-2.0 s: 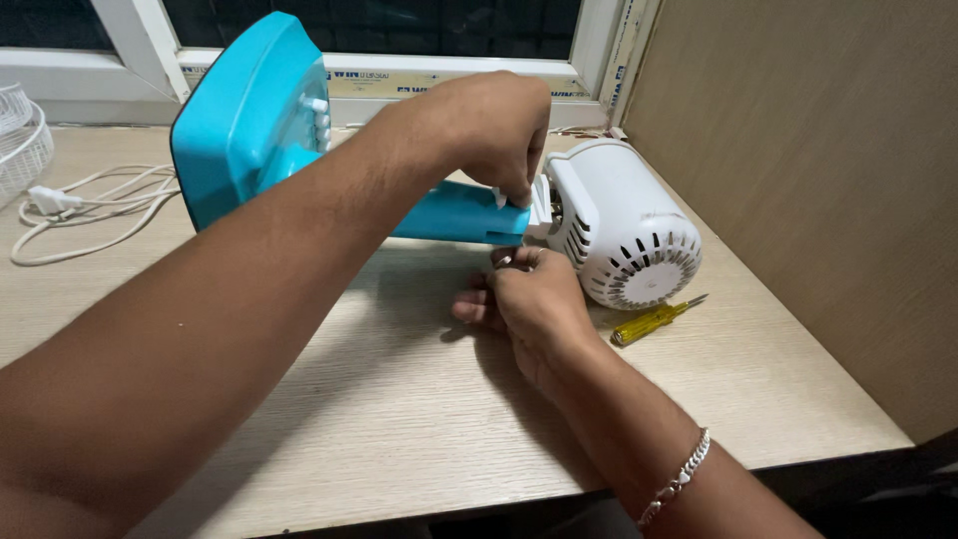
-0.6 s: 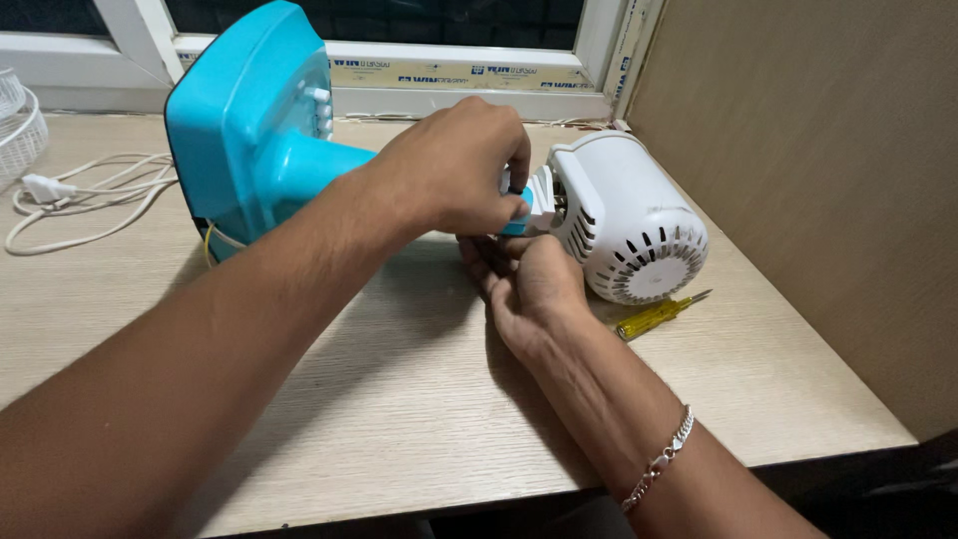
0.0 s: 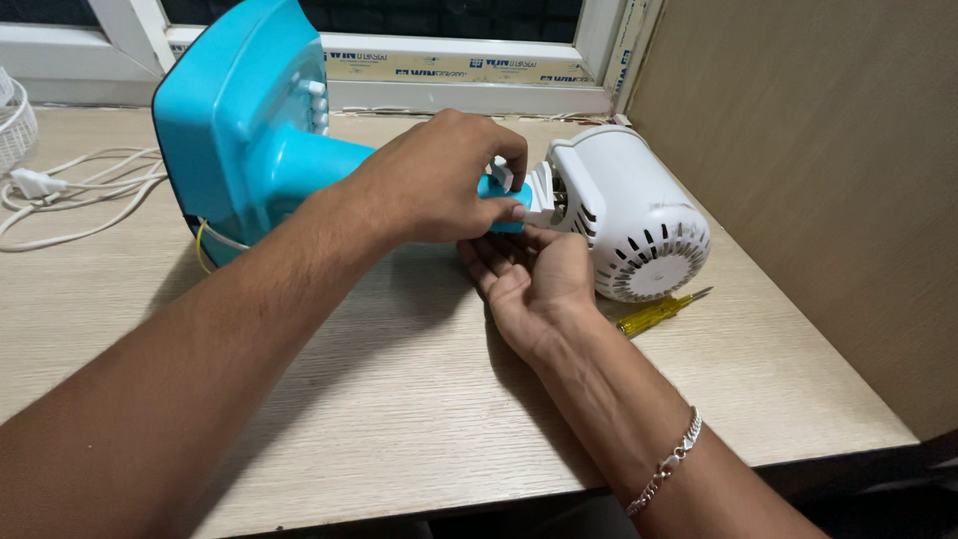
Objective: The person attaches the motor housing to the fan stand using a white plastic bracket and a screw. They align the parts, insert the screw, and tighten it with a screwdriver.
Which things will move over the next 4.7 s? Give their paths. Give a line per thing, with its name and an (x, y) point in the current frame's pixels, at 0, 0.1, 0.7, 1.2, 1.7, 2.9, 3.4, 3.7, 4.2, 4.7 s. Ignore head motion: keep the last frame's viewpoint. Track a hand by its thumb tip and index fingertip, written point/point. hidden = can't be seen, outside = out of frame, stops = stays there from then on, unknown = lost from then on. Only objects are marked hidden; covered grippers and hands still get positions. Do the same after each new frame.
left hand: (516, 218)/(504, 188) (514, 218)/(504, 190) (500, 211)/(497, 185) (499, 207)/(496, 188) (506, 204)/(511, 149) (496, 247)/(507, 171) (493, 235)/(501, 184) (499, 237)/(506, 183) stops
right hand: (526, 230)/(499, 213) (528, 229)/(501, 214) (524, 223)/(501, 212) (517, 219)/(504, 209) (521, 221)/(510, 216) (515, 233)/(503, 228) (500, 234)/(486, 228) (489, 245)/(486, 227) (496, 242)/(497, 221) (490, 238)/(488, 226)

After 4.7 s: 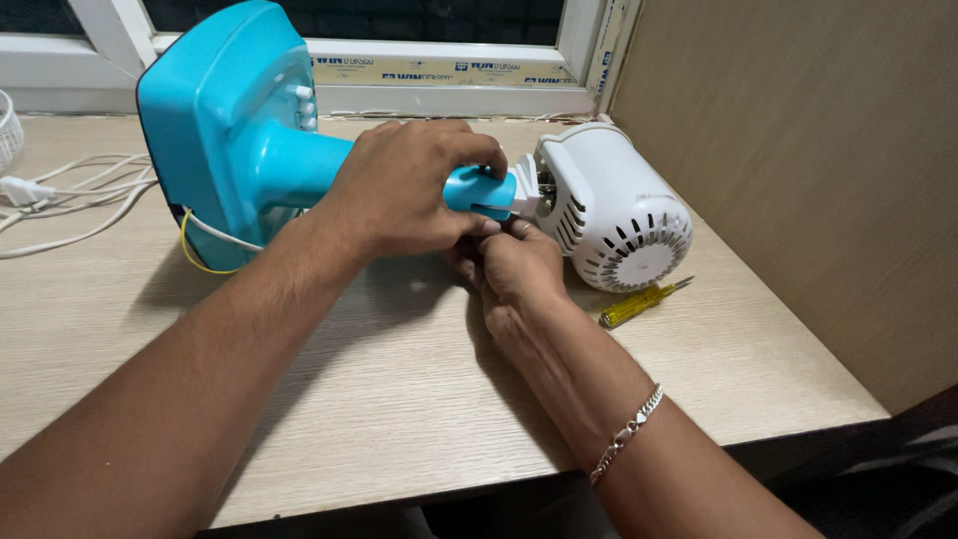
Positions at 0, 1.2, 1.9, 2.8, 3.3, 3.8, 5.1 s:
turquoise fan stand: (269, 156) (273, 156) (267, 158) (279, 156) (288, 149) (280, 152) (264, 156)
left hand: (491, 231)/(492, 177) (494, 234)/(495, 180) (492, 224)/(511, 149) (492, 224)/(499, 132) (483, 233)/(515, 165) (478, 212)/(502, 173) (489, 219)/(501, 190)
right hand: (477, 232)/(474, 221) (491, 237)/(486, 221) (478, 238)/(485, 222) (505, 228)/(482, 214) (504, 223)/(476, 207) (495, 232)/(476, 217) (653, 209)/(722, 208)

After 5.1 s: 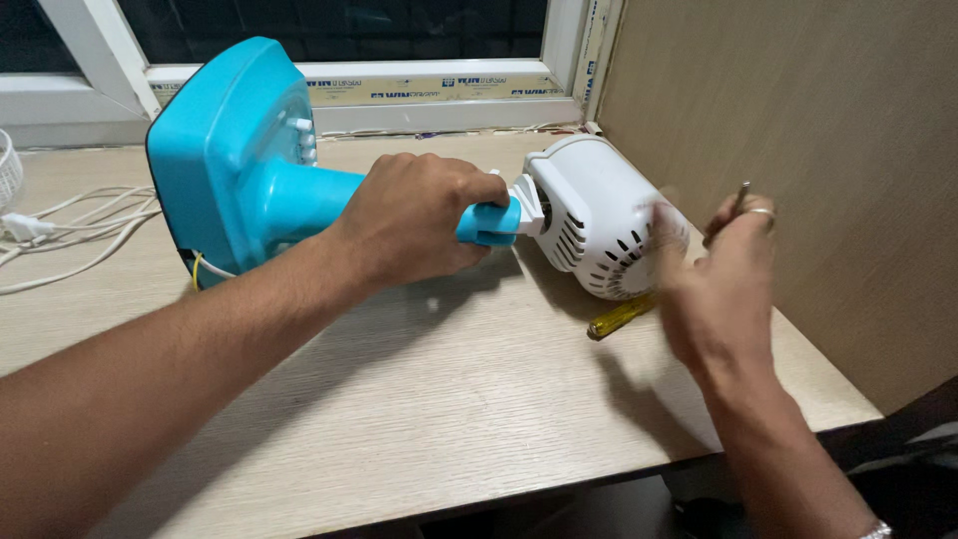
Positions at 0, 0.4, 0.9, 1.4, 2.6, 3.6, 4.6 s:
turquoise fan stand: (272, 189) (267, 186) (189, 88) (250, 126) (154, 155) (175, 170) (174, 173)
white fan motor housing: (602, 214) (593, 203) (587, 148) (588, 160) (548, 182) (528, 213) (528, 213)
metal screw: (741, 196) (670, 195) (716, 54) outside hidden (458, 206) (448, 210)
left hand: (487, 238)/(497, 210) (481, 233)/(494, 206) (447, 188)/(452, 140) (471, 153)/(456, 139) (462, 189)/(442, 205) (458, 190)/(442, 200) (465, 187)/(454, 204)
right hand: (642, 222)/(708, 218) (557, 282)/(661, 202) (575, 152)/(683, 92) (570, 62)/(628, 60) (486, 102)/(549, 131) (482, 199)/(485, 184) (466, 215)/(466, 171)

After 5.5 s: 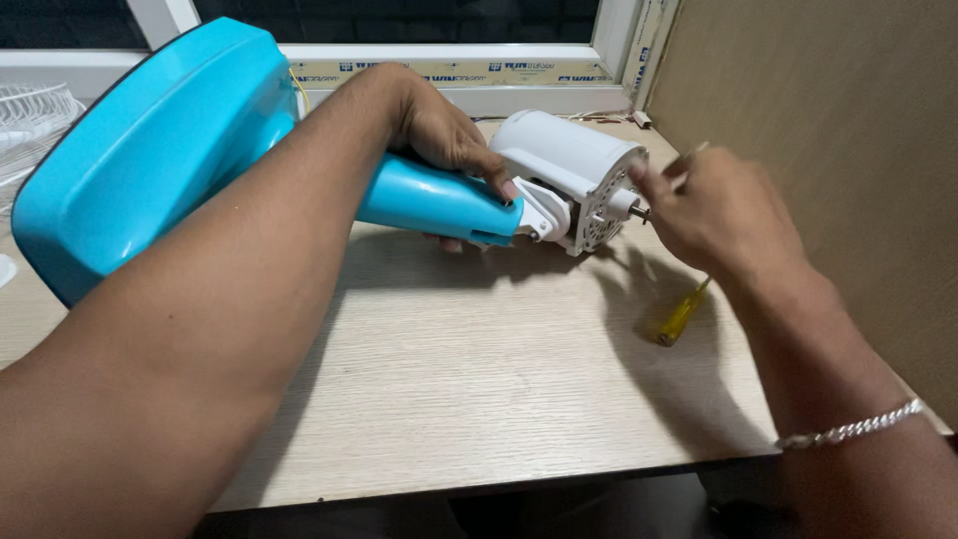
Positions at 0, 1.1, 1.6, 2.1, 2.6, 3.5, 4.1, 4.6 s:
turquoise fan stand: (232, 157) (202, 159) (203, 163) (235, 169) (246, 178) (225, 185) (232, 183) (236, 181)
yellow screwdriver: (683, 314) (683, 314) (677, 246) (525, 97) (486, 111) (490, 96) (477, 105) (486, 108)
left hand: (523, 192)/(490, 221) (496, 158)/(454, 202) (493, 170)/(487, 192) (501, 179)/(478, 194) (508, 182)/(496, 192) (485, 178)/(465, 189) (485, 177)/(469, 187) (491, 178)/(476, 183)
right hand: (635, 179)/(652, 196) (680, 292)/(672, 266) (688, 268)/(690, 262) (561, 40)/(552, 43) (534, 73)/(531, 63) (507, 72)/(517, 16) (500, 82)/(495, 45) (508, 73)/(512, 57)

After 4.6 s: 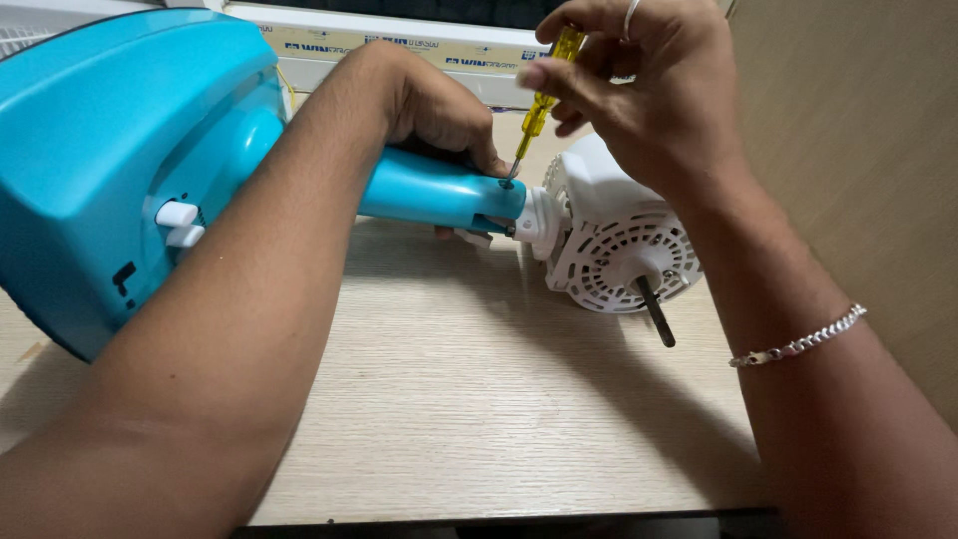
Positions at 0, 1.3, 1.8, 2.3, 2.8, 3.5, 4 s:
left hand: (506, 175)/(486, 177) (503, 171)/(488, 176) (512, 170)/(489, 177) (504, 168)/(484, 171) (516, 173)/(505, 181) (500, 164)/(485, 170) (516, 171)/(497, 180)
right hand: (539, 61)/(546, 43) (523, 48)/(524, 30) (532, 64)/(537, 26) (535, 44)/(528, 15) (516, 56)/(509, 31) (523, 57)/(523, 31) (522, 70)/(521, 29)

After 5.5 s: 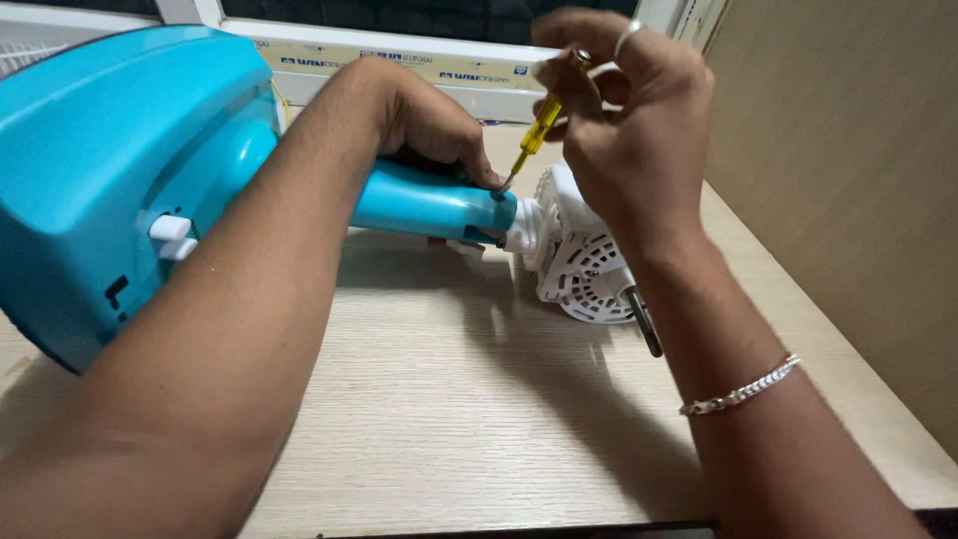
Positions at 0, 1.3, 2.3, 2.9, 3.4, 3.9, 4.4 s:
yellow screwdriver: (540, 124) (530, 117) (523, 114) (519, 112) (529, 121) stops
left hand: (499, 182)/(480, 185) (503, 189)/(485, 209) (497, 183)/(486, 196) (506, 181)/(493, 189) (501, 187)/(482, 206) (498, 179)/(479, 194) (502, 183)/(479, 197)
right hand: (551, 60)/(538, 38) (520, 60)/(514, 28) (510, 69)/(509, 27) (505, 52)/(506, 31) (513, 78)/(528, 47) (519, 60)/(508, 27) (503, 88)/(516, 42)

